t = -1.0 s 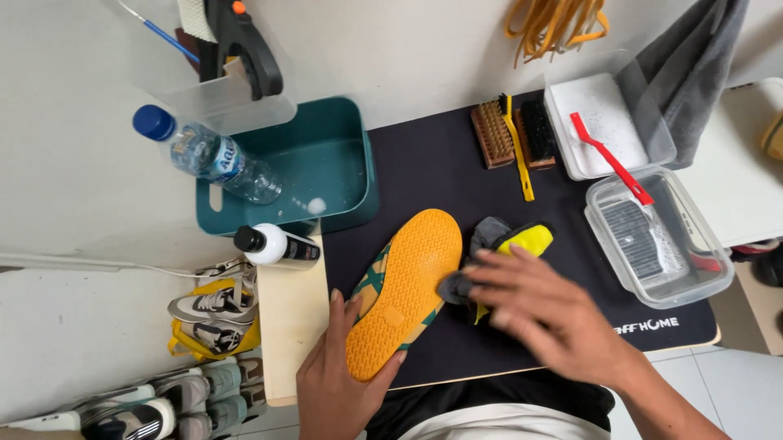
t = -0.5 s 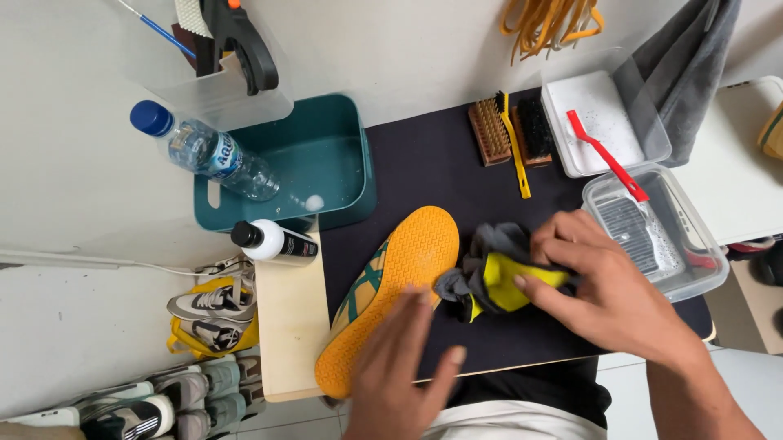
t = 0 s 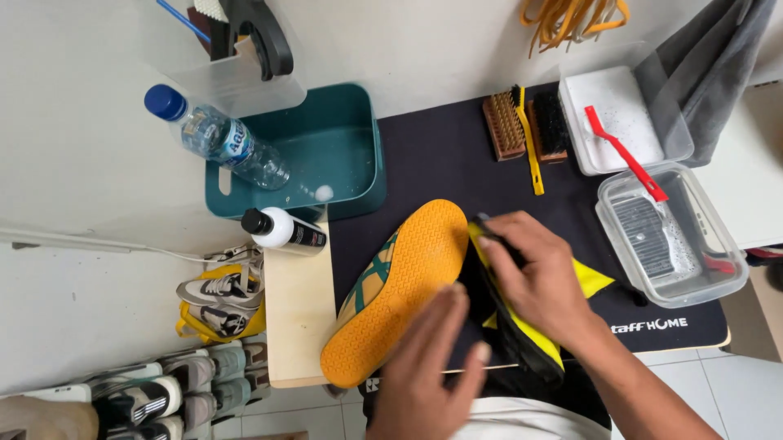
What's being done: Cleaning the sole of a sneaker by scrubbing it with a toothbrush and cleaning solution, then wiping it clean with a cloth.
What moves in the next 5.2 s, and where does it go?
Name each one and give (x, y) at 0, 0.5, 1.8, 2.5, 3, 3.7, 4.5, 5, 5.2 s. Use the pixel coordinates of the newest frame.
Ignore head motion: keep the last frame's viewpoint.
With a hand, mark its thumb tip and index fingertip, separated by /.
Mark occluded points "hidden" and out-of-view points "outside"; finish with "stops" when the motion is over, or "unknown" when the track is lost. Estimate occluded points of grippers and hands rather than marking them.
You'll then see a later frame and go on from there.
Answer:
yellow and gray cloth: (529, 299) (525, 289) (507, 290) (515, 287) (505, 286) (511, 287) (510, 280) (511, 279) (499, 296)
left hand: (480, 347)/(464, 298) (441, 316)/(387, 244) (440, 303)/(389, 244) (442, 305)/(389, 242) (433, 306)/(390, 243) (438, 303)/(391, 245) (435, 310)/(390, 243) (439, 301)/(388, 243) (437, 308)/(389, 245)
right hand: (484, 240)/(475, 231) (448, 262)/(446, 242) (426, 249)/(429, 242) (463, 257)/(455, 250) (448, 236)/(450, 227) (443, 287)/(436, 277) (463, 230)/(466, 223) (444, 282)/(437, 279) (434, 296)/(433, 289)

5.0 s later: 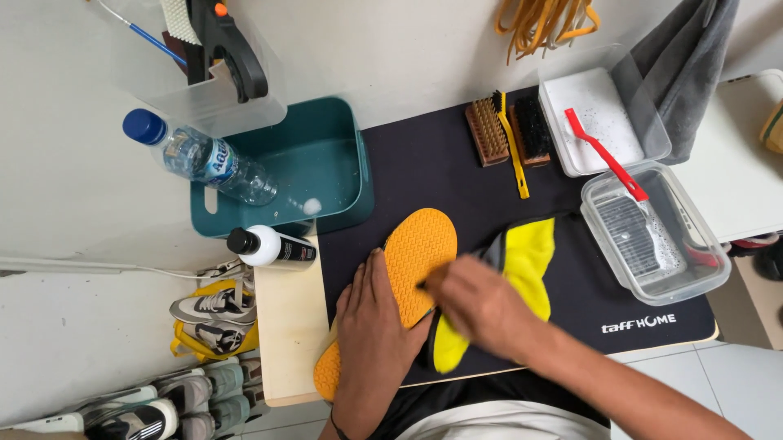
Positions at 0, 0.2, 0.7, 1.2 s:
yellow and gray cloth: (499, 286) (488, 303) (491, 297) (483, 298)
right hand: (433, 292)/(426, 289) (424, 306)/(423, 299) (437, 232)/(443, 228) (409, 247)/(413, 242)

